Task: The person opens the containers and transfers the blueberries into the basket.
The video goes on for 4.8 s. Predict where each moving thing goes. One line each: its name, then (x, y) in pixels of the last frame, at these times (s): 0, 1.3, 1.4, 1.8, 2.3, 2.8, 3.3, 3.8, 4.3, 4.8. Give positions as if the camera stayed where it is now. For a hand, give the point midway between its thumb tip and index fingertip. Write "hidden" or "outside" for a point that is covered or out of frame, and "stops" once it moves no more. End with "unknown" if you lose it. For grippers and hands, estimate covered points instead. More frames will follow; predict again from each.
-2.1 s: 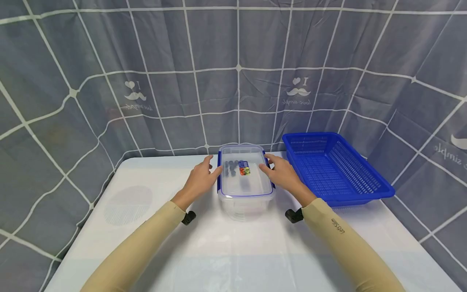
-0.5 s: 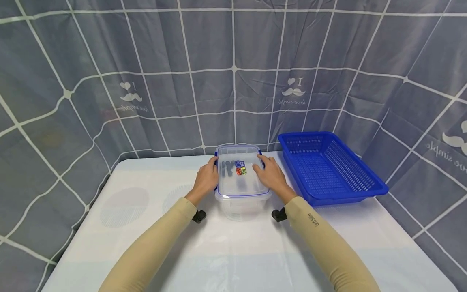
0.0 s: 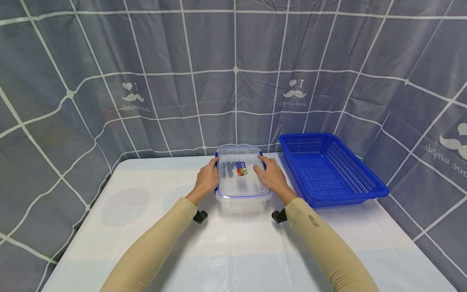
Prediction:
right hand: (254, 160) (254, 160) (254, 160) (257, 158) (262, 158) (266, 162) (259, 161) (259, 163) (259, 162) (260, 158)

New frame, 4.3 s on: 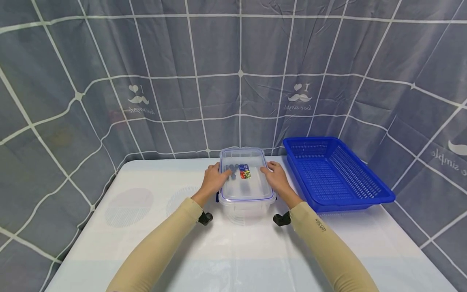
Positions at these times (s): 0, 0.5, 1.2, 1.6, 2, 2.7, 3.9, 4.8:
clear plastic lid with blue rim and sticker: (245, 174) (246, 171) (246, 168) (246, 164) (234, 161) (200, 163) (176, 181) (182, 190)
left hand: (223, 167) (223, 163) (224, 164) (221, 154) (208, 151) (174, 153) (153, 177) (158, 188)
right hand: (263, 164) (264, 160) (264, 156) (264, 152) (252, 148) (220, 156) (195, 179) (197, 185)

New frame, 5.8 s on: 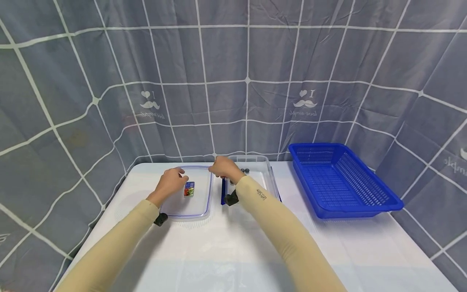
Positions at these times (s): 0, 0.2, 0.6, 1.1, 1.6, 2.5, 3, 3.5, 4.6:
left hand: (182, 175) (191, 172) (207, 168) (224, 168) (226, 170) stops
right hand: (211, 172) (214, 168) (224, 164) (237, 167) (237, 169) (237, 176) (237, 179) (237, 181) (235, 174)

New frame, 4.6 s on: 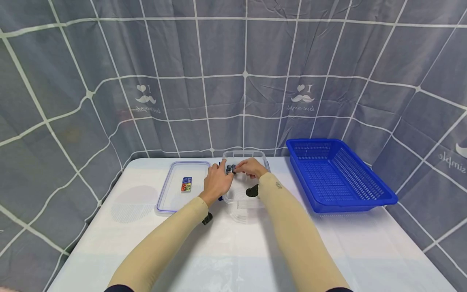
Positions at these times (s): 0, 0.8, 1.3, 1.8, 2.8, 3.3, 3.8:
blueberry: (234, 170) (240, 152) (260, 141) (292, 141) (315, 167) (312, 180) (312, 180)
right hand: (233, 170) (239, 151) (260, 142) (292, 143) (315, 169) (312, 165) (297, 152)

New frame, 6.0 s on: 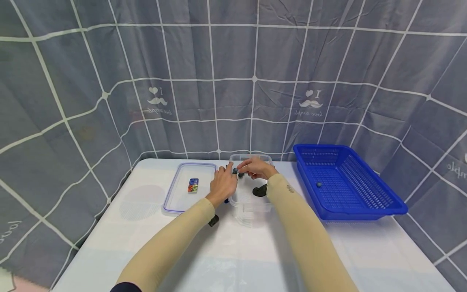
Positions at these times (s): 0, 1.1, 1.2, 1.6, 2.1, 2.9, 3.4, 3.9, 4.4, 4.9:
blueberry: hidden hidden hidden hidden hidden (238, 178) (238, 178) (239, 169) (242, 160) (255, 151)
right hand: (236, 170) (234, 179) (234, 179) (234, 179) (233, 181) (234, 181) (235, 178) (238, 170) (241, 161) (254, 151)

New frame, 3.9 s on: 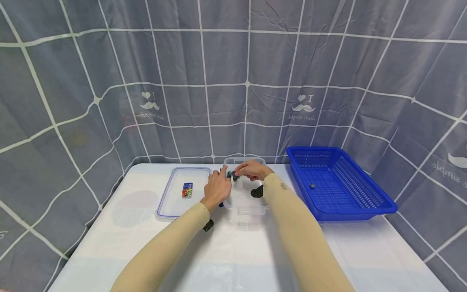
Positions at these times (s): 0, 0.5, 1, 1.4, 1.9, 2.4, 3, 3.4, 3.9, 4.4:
blueberry: (233, 173) (237, 164) (249, 155) (262, 150) (289, 152) (310, 164) (322, 180) (316, 190) stops
right hand: (233, 174) (236, 164) (248, 155) (262, 150) (289, 152) (310, 165) (321, 182) (320, 182) (300, 162) (275, 155)

